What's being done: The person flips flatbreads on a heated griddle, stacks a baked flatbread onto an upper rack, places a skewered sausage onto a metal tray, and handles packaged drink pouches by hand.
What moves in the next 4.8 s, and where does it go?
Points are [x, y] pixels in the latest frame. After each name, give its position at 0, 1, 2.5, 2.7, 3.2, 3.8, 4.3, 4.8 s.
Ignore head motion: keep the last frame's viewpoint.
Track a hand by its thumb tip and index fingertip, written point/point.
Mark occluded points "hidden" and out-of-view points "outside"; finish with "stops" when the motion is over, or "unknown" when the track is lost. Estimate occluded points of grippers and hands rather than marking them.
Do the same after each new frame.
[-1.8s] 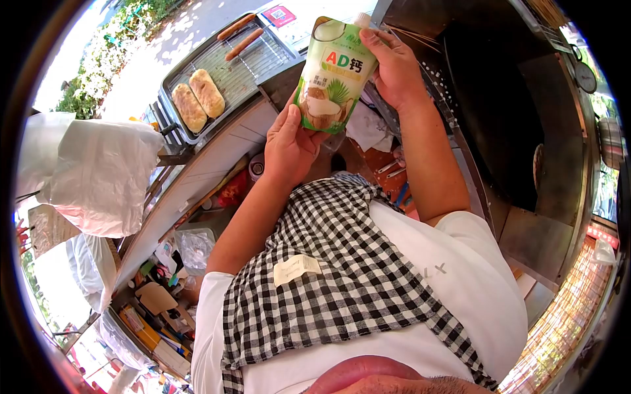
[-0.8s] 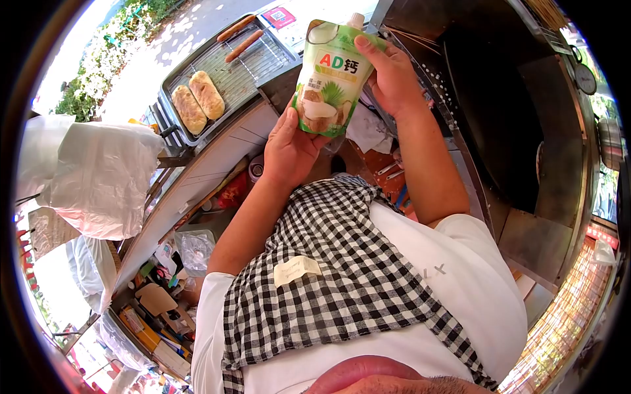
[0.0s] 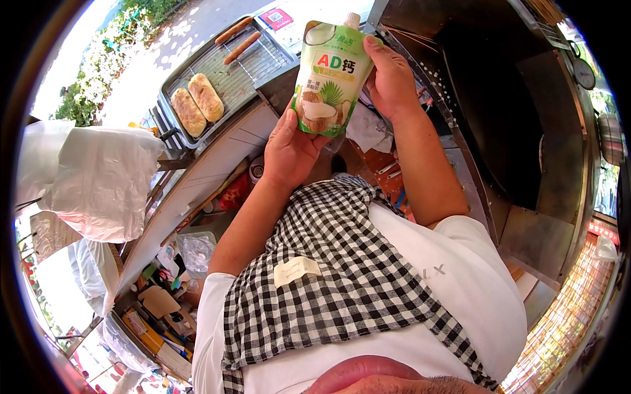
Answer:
green and white coconut drink pouch: [329, 78] [331, 91] [312, 26] stops
left hand: [290, 109]/[309, 92] [287, 112]/[307, 102] [255, 220]/[255, 220] [245, 212]/[245, 211] [241, 204]/[241, 203] [264, 251]/[265, 251] [270, 276]/[273, 279] [243, 294]/[245, 294]
right hand: [373, 39]/[352, 40] [339, 46]/[334, 42] [347, 37]/[348, 40] [359, 91]/[359, 95] [385, 184]/[385, 189] [365, 173]/[367, 175] [377, 195]/[378, 192] [316, 228]/[319, 228]

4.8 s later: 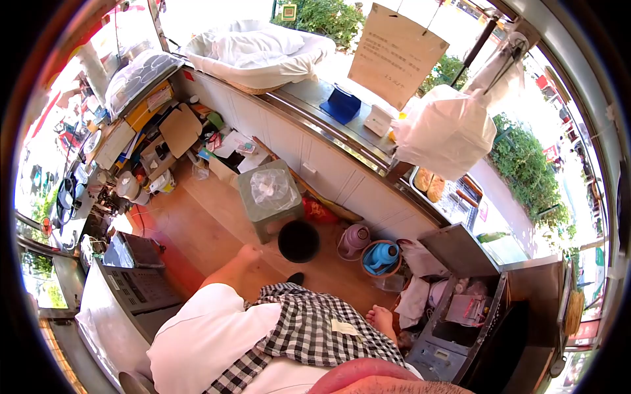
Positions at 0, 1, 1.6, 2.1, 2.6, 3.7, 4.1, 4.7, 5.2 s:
left hand: [261, 253]/[257, 254] [271, 288]/[268, 288] [272, 271]/[272, 269] [243, 273]/[242, 272] [242, 273]/[239, 272] [147, 244]/[148, 246] [144, 238]/[145, 241] [135, 196]/[137, 202] [112, 159]/[114, 163]
right hand: [375, 307]/[373, 309] [359, 360]/[356, 362] [325, 366]/[324, 369] [317, 374]/[319, 378] [352, 339]/[350, 341] [247, 235]/[249, 238] [228, 196]/[229, 199] [180, 110]/[183, 112] [158, 78]/[160, 80]

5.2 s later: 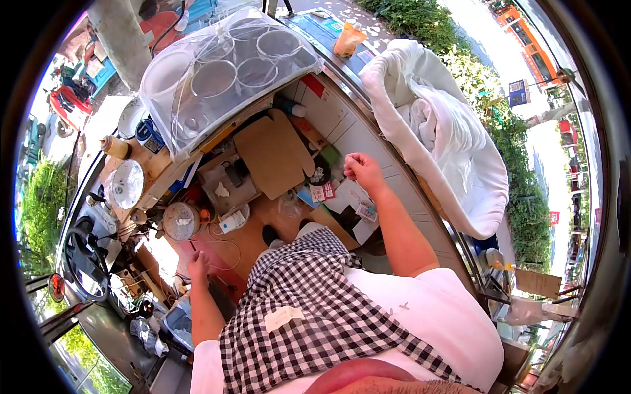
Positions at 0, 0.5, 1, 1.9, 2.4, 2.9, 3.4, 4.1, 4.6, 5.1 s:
orange fruit drink pouch: [349, 40] [349, 40] [342, 37] [342, 37] [332, 19] [318, 58] [315, 74] [323, 82] stops
left hand: [202, 251]/[203, 250] [230, 268]/[230, 270] [238, 243]/[236, 244] [229, 221]/[227, 223] [230, 109]/[232, 107] [273, 69]/[287, 65] [281, 97]/[288, 87] [295, 109]/[299, 97] [297, 106]/[300, 97] [290, 96]/[300, 93]
right hand: [349, 158]/[347, 160] [349, 54]/[347, 56] [348, 21]/[356, 21] [348, 20]/[351, 21] [348, 2]/outside [343, 24]/[337, 17] [346, 33]/[338, 22] [351, 42]/[344, 30] [356, 40]/[346, 34] [353, 42]/[346, 42]

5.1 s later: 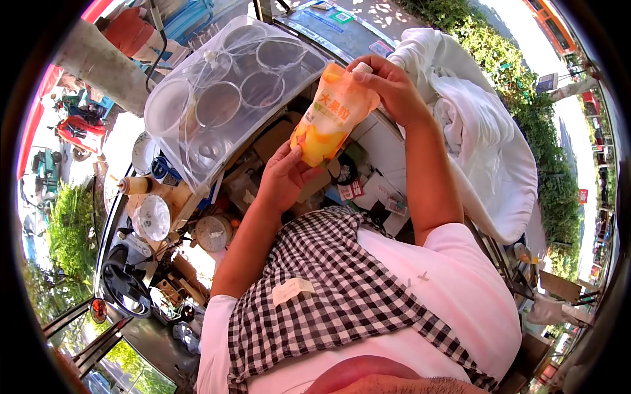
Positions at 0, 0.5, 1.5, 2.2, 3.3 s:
orange fruit drink pouch: [334, 115] [348, 70] [359, 44] [368, 44] [368, 44]
left hand: [296, 146]/[308, 134] [264, 151]/[274, 148] [270, 269]/[271, 269] [254, 248]/[255, 249] [241, 239]/[242, 240]
right hand: [359, 74]/[351, 71] [355, 40]/[364, 41] [365, 24]/[381, 27] [353, 73]/[351, 77] [383, 244]/[382, 248]

